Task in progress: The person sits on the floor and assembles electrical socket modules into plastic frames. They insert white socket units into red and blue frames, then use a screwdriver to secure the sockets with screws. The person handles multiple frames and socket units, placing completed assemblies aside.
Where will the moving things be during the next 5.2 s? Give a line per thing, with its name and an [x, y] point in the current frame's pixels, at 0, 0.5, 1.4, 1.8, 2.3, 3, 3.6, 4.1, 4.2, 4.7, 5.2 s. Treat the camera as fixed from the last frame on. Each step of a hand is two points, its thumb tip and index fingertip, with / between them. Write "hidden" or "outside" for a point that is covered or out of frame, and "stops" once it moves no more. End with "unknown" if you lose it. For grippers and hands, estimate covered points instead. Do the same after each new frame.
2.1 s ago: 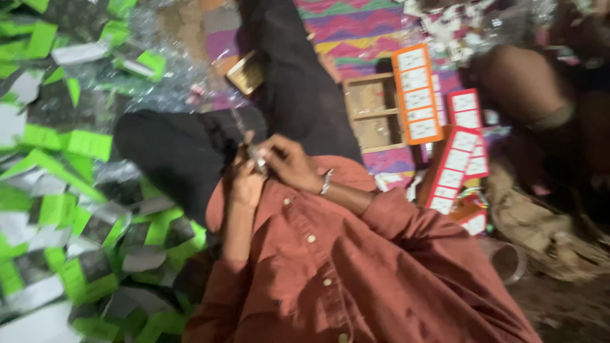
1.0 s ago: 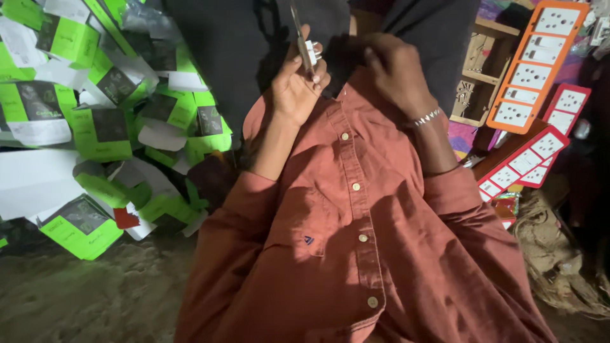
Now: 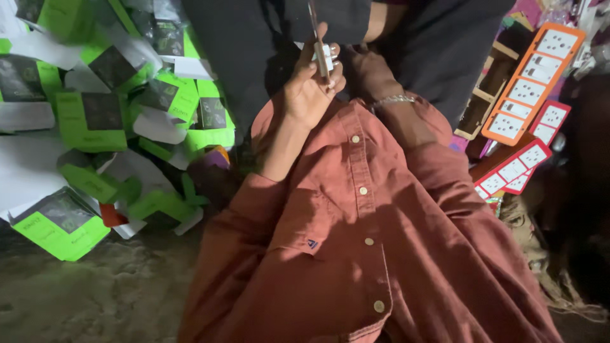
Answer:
blue plastic frame: [314, 23] [315, 21] [306, 6] [307, 14] [305, 7] [304, 3] [309, 3] outside outside outside outside
right hand: [351, 68]/[345, 51] [362, 55]/[361, 53] [340, 51]/[340, 50] [343, 54]/[346, 51] [335, 64]/[336, 52] [340, 53]/[336, 42] [330, 52]/[327, 51] [326, 58]/[323, 57] [325, 58]/[324, 57] [330, 63]/[326, 53] [329, 63]/[329, 54]

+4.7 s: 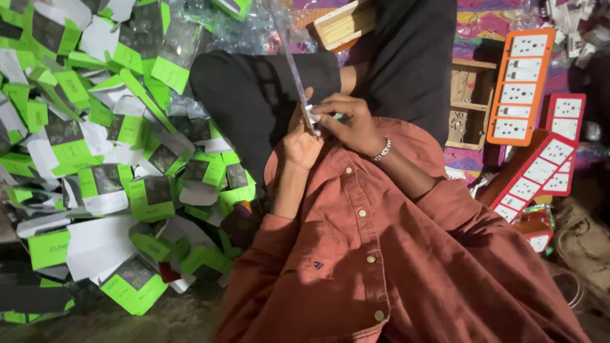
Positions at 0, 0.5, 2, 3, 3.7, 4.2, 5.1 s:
blue plastic frame: [292, 65] [296, 67] [296, 69] [303, 68] [287, 57] [295, 62] [274, 73]
left hand: [301, 125]/[308, 92] [305, 123]/[312, 90] [298, 114]/[308, 89] [302, 116]/[311, 87] [300, 113]/[310, 86] [302, 114]/[311, 87] [283, 111]/[309, 86]
right hand: [320, 117]/[315, 111] [319, 117]/[317, 111] [316, 103]/[313, 102] [316, 105]/[316, 105] [315, 109]/[313, 104] [317, 109]/[314, 104] [309, 127]/[309, 120]

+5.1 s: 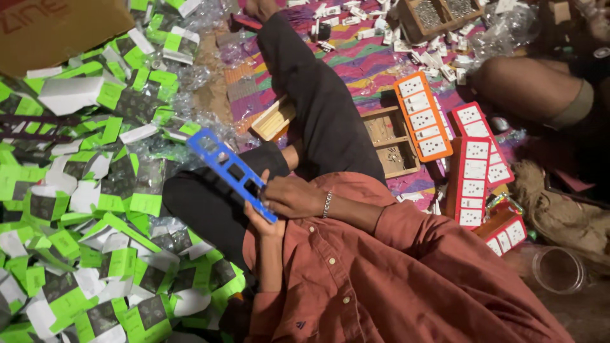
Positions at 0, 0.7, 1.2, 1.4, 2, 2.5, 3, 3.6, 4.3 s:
blue plastic frame: [232, 173] [238, 175] [238, 175] [238, 175] [246, 168] [250, 164] [287, 159] [299, 159] [310, 156]
white socket module: hidden [266, 201] [268, 200] [268, 201] [274, 201] [277, 201] [276, 203] [282, 203] [296, 199]
left hand: [247, 200]/[265, 173] [243, 190]/[263, 172] [244, 190]/[265, 173] [244, 190]/[265, 173] [252, 189]/[268, 169] [254, 193]/[266, 170] [301, 194]/[261, 177] [304, 193]/[269, 175] [301, 198]/[286, 172]
right hand: [269, 205]/[268, 200] [366, 122]/[367, 119] [368, 119]/[372, 118] [368, 120]/[370, 119] [369, 118]/[367, 115] [368, 122]/[367, 118] [407, 162]/[406, 158] [412, 190]/[413, 180] [295, 194]/[286, 179]

